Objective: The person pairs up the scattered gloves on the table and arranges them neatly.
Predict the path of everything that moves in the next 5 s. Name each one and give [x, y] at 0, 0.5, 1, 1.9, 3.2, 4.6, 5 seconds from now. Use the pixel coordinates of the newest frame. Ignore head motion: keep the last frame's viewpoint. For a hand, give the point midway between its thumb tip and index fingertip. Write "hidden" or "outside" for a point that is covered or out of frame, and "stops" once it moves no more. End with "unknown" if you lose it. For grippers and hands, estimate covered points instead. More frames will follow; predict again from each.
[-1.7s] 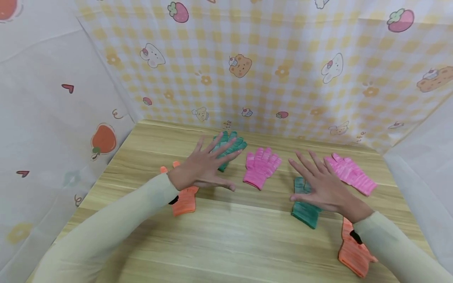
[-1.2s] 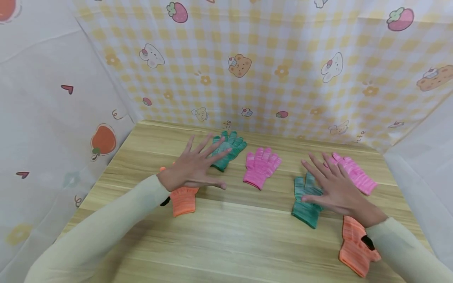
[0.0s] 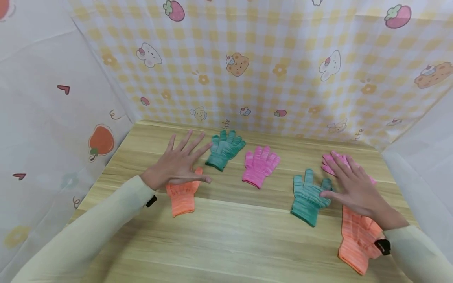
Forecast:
left hand: [208, 161] [220, 153] [227, 153] [238, 161] [244, 167] [243, 176] [242, 177]
right hand: [323, 175] [325, 165] [312, 158] [298, 158] [280, 153] [277, 159] [276, 159]

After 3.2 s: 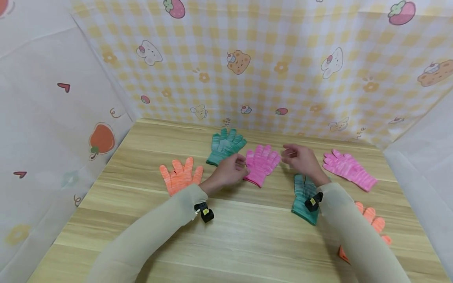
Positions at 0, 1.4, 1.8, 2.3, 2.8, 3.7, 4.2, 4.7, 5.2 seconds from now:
pink knit glove: [261, 165] [261, 167] [261, 167] [261, 170] [260, 179] [257, 199] [257, 203] stops
left hand: [245, 165] [244, 175] [243, 176] [244, 180] [246, 190] [244, 216] [242, 220] stops
right hand: [281, 152] [278, 158] [277, 158] [277, 158] [276, 164] [272, 179] [273, 183] stops

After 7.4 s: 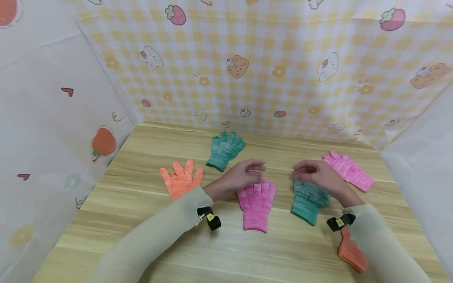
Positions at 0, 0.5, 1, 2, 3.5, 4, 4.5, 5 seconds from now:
pink knit glove: [349, 171] [349, 171] [349, 171] [346, 167] [313, 159] [302, 156] stops
left hand: [261, 171] [274, 162] [291, 158] [309, 163] [291, 161] [279, 157] stops
right hand: [292, 174] [320, 171] [343, 169] [369, 171] [330, 165] [320, 163] stops

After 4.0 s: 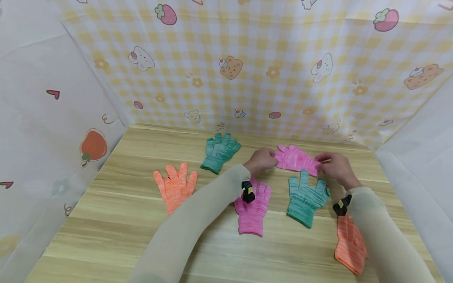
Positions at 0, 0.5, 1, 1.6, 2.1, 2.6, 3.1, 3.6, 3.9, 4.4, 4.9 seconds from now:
pink knit glove: [297, 160] [295, 160] [294, 160] [293, 162] [292, 160] [290, 157] [288, 158] [284, 156] [282, 157] [279, 161] [277, 165]
left hand: [274, 159] [272, 157] [271, 160] [270, 163] [269, 159] [264, 158] [262, 156] [261, 150] [259, 149] [257, 152] [256, 155]
right hand: [315, 164] [317, 165] [315, 164] [314, 163] [312, 159] [311, 155] [310, 156] [307, 156] [306, 157] [304, 160] [304, 164]

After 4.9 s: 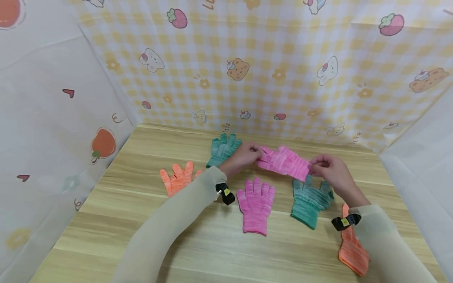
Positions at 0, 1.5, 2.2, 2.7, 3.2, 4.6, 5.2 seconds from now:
pink knit glove: [284, 163] [274, 177] [268, 187] [262, 193] [258, 199] [257, 204] [257, 205]
left hand: [261, 155] [253, 163] [252, 167] [251, 169] [249, 173] [247, 180] [238, 179]
right hand: [308, 165] [296, 185] [285, 201] [276, 216] [267, 224] [272, 214] [275, 196]

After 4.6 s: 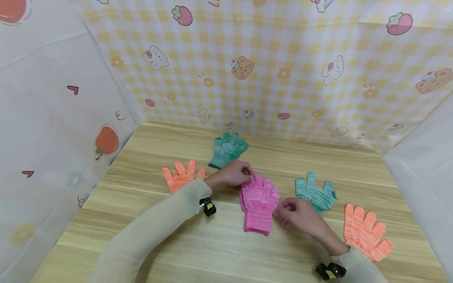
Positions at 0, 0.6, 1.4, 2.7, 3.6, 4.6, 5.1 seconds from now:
left hand: [250, 179] [241, 178] [239, 184] [239, 202] [238, 201] [245, 204] [246, 204]
right hand: [275, 214] [278, 196] [275, 195] [253, 179] [258, 180] [267, 185] [271, 194]

